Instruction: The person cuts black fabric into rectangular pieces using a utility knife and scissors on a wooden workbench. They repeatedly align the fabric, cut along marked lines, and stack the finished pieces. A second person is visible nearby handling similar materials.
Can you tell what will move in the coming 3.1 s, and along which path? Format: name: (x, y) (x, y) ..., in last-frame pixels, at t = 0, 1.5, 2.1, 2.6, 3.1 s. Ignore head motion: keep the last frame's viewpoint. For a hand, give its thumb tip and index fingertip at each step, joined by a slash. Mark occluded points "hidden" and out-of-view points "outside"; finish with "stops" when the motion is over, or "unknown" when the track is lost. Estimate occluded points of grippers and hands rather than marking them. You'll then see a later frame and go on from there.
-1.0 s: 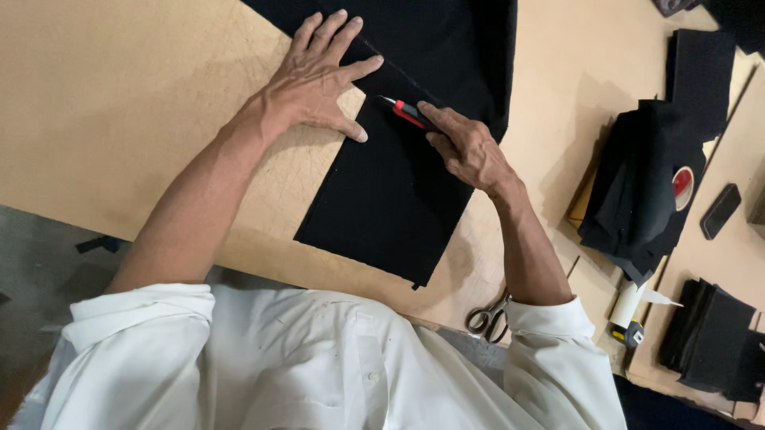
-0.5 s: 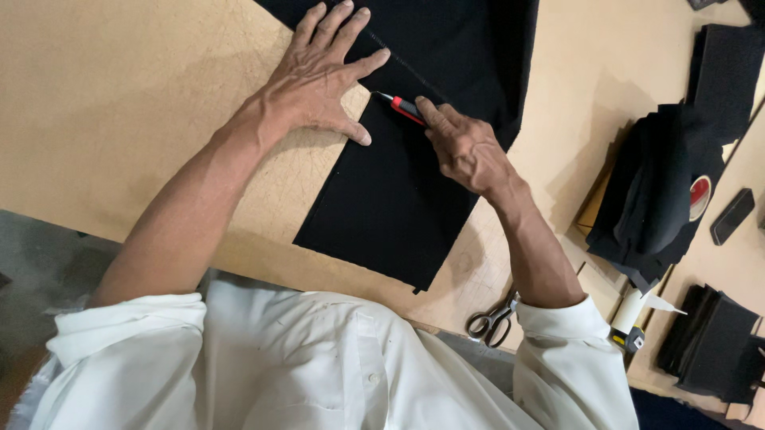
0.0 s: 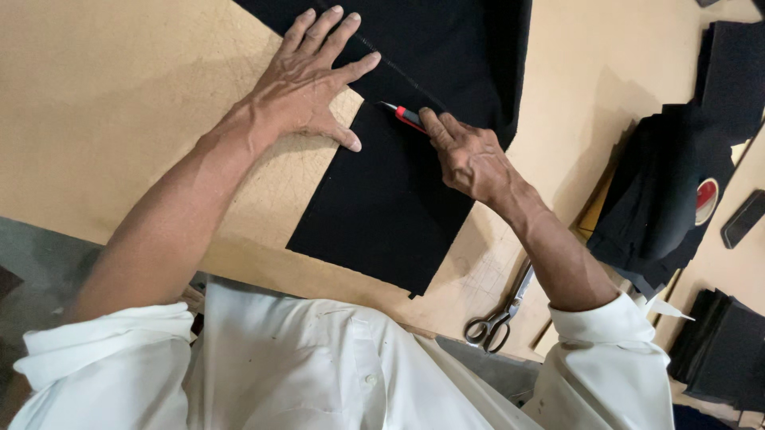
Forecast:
red and black utility knife: (421, 122) (531, 196) stops
right hand: (437, 137)/(424, 106) (448, 230)/(484, 204) unknown

